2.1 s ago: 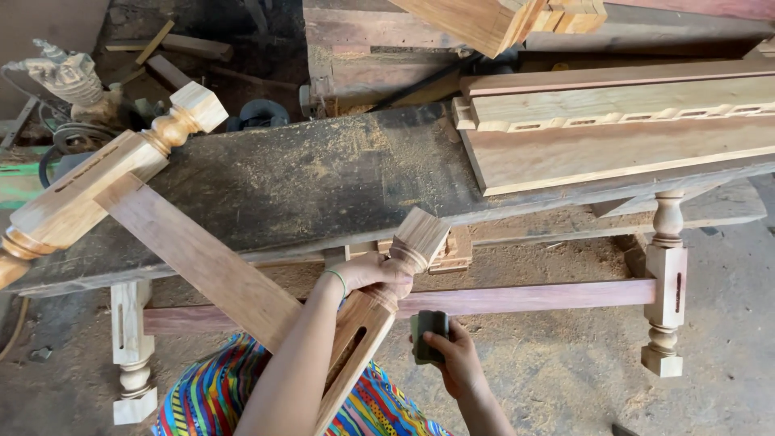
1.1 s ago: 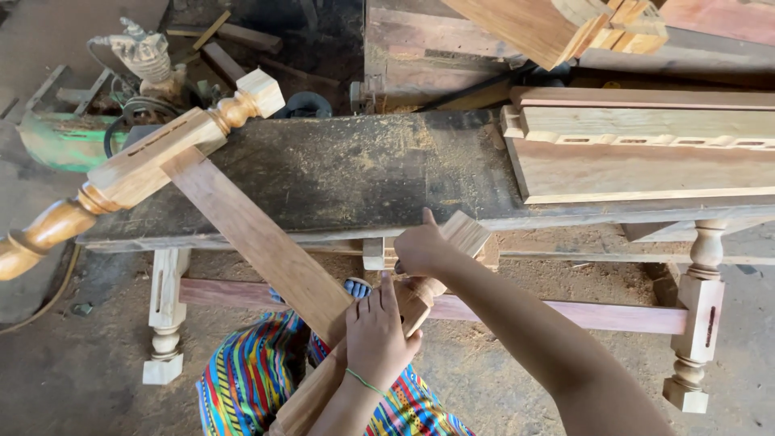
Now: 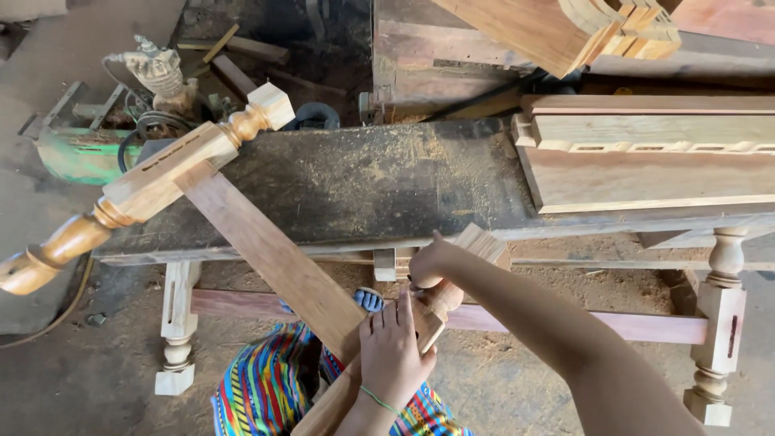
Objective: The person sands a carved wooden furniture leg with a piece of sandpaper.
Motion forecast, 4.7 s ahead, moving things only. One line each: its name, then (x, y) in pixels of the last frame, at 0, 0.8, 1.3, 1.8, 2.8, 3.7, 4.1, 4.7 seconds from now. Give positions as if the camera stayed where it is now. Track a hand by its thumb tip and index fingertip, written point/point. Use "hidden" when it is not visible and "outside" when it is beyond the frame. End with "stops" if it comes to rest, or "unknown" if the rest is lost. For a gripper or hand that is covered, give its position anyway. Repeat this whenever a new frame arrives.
dark folded piece of sandpaper: (414, 282) (416, 275) (432, 270) (415, 281) (400, 273) (412, 277) (417, 279) (477, 320)
left hand: (431, 347)/(402, 288) (431, 343)/(398, 285) (433, 345)/(402, 286) (433, 346)/(400, 284) (431, 343)/(395, 275) stops
right hand: (416, 278)/(426, 275) (415, 277)/(436, 281) (436, 282)/(447, 276) (408, 286)/(426, 280) (403, 285)/(394, 277) (408, 291)/(416, 293) (428, 285)/(418, 265) (494, 321)/(489, 311)

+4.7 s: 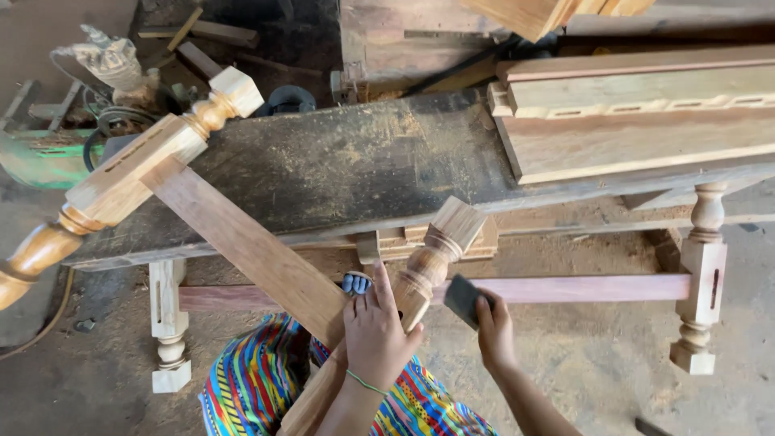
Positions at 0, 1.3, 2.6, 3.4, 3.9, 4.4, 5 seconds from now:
wooden frame of two carved legs joined by a rail: (248, 252) (269, 243) (263, 251) (255, 246) (258, 243) (252, 249) (260, 249)
dark folded piece of sandpaper: (465, 300) (438, 298) (448, 295) (437, 298) (411, 240) (457, 274) (429, 279)
left hand: (418, 328)/(374, 265) (429, 326)/(389, 260) (451, 292)/(424, 250) (408, 257)/(410, 248) (413, 255)/(418, 245) (395, 238)/(391, 229) (393, 243)/(380, 222)
right hand: (481, 300)/(477, 291) (440, 277)/(423, 274) (463, 292)/(449, 275) (450, 290)/(441, 282) (436, 262)/(418, 253) (463, 297)/(468, 286) (442, 284)/(427, 262)

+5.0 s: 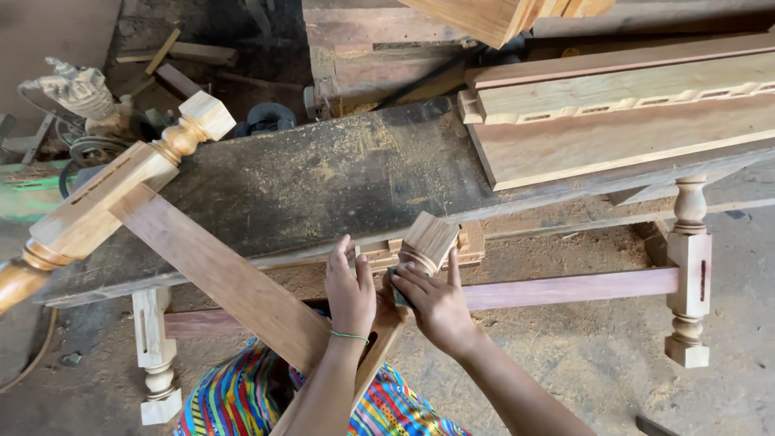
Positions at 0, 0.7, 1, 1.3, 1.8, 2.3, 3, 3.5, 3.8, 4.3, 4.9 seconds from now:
dark folded piece of sandpaper: (398, 291) (389, 283) (385, 279) (430, 293) (435, 294) (418, 286) (383, 258) (384, 264) (385, 262) (427, 293) (392, 257)
left hand: (362, 257)/(347, 235) (356, 253)/(332, 234) (353, 249)/(334, 231) (393, 261)/(393, 260) (401, 268)/(401, 261) (397, 265)/(398, 260) (368, 257)/(361, 237) (356, 256)/(335, 232) (357, 251)/(336, 227) (375, 252)/(361, 229) (377, 250)/(369, 232)
right hand: (412, 295)/(395, 274) (375, 275)/(383, 276) (395, 282)/(389, 279) (435, 302)/(421, 286) (440, 297)/(431, 291) (419, 263)/(401, 268) (425, 267)/(400, 250) (419, 264)/(392, 248) (435, 267)/(398, 252) (447, 277)/(426, 272) (428, 261)/(404, 252)

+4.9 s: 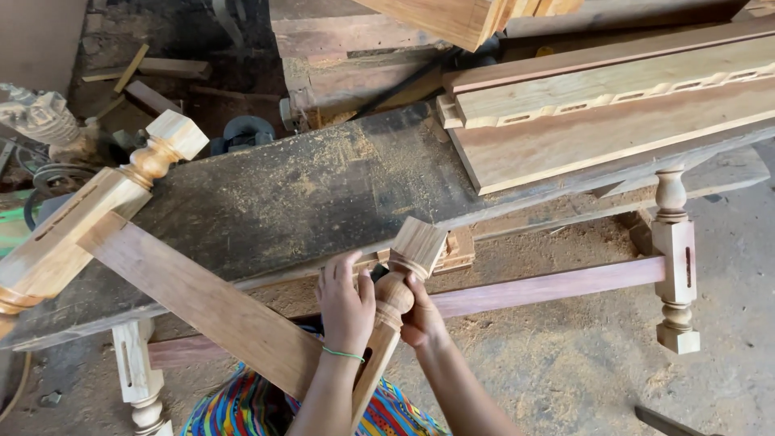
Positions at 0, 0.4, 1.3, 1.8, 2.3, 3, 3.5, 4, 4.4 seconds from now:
wooden frame of two carved legs joined by a rail: (201, 302) (198, 304) (191, 301) (190, 294) (196, 295) (200, 306) (192, 323) (216, 294) (212, 288)
dark folded piece of sandpaper: (380, 274) (439, 293) (360, 284) (414, 314) (379, 274) (451, 319) (307, 425) (306, 428) (300, 395)
left hand: (364, 270)/(355, 252) (379, 276)/(380, 269) (337, 267)/(338, 258) (378, 277)/(385, 273) (386, 285)/(372, 263) (382, 288)/(378, 264) outside outside outside
right hand: (417, 276)/(393, 267) (439, 296)/(443, 276) (370, 284)/(366, 279) (429, 325)/(419, 311) (410, 278)/(392, 274) (450, 327)/(450, 310) outside/(307, 434) outside (341, 397)/(323, 379)

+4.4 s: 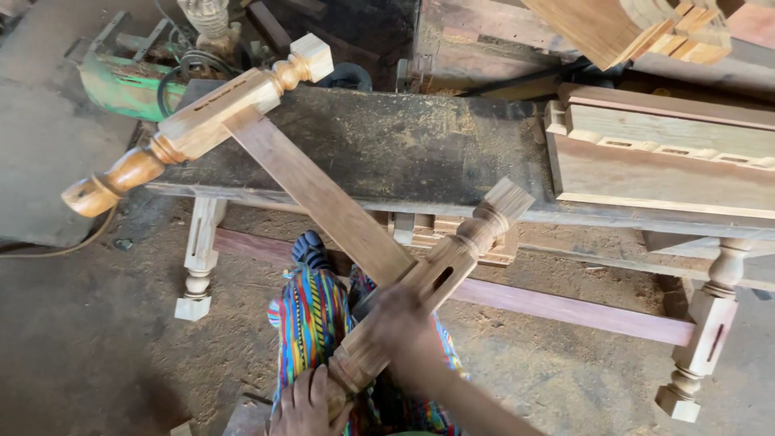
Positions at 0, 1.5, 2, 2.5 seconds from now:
wooden frame of two carved legs joined by a rail: (317, 196) hidden hidden (361, 189)
dark folded piece of sandpaper: (366, 306) (449, 239) (494, 286) (511, 285)
right hand: (399, 321)/(389, 300) (453, 264)/(450, 247) (505, 292)/(495, 284) (528, 297)/(513, 284)

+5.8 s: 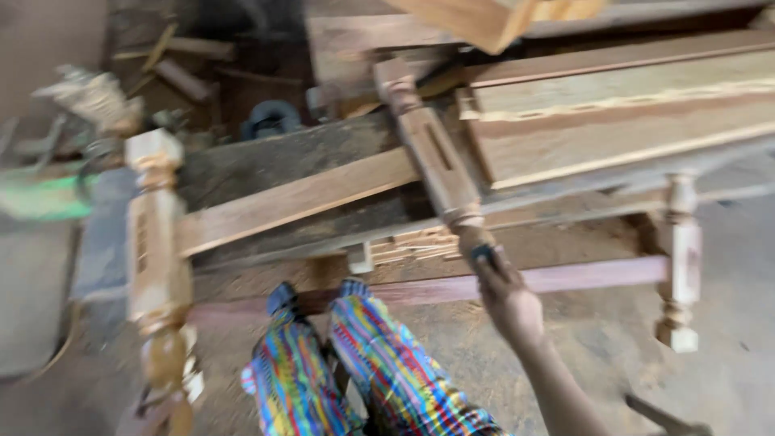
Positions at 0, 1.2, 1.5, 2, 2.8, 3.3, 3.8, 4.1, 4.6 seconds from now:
wooden frame of two carved legs joined by a rail: (300, 200) (282, 223) (274, 235) (273, 226) (269, 210) (306, 190) (295, 195) (287, 203) (267, 212)
dark folded piece of sandpaper: (486, 257) outside outside (201, 430) (219, 415) (256, 393) (232, 410) (217, 397) (220, 396)
left hand: (190, 406)/(196, 400) outside outside outside outside/(226, 421) (235, 411)/(252, 401) (211, 413)/(229, 402) (211, 420)/(228, 405) (209, 416)/(221, 395)
right hand: (483, 286)/(482, 264) outside outside (237, 431)/(198, 433) outside/(213, 417) (243, 414)/(258, 388) (231, 426)/(236, 394) (220, 416)/(222, 383) (226, 420)/(220, 396)

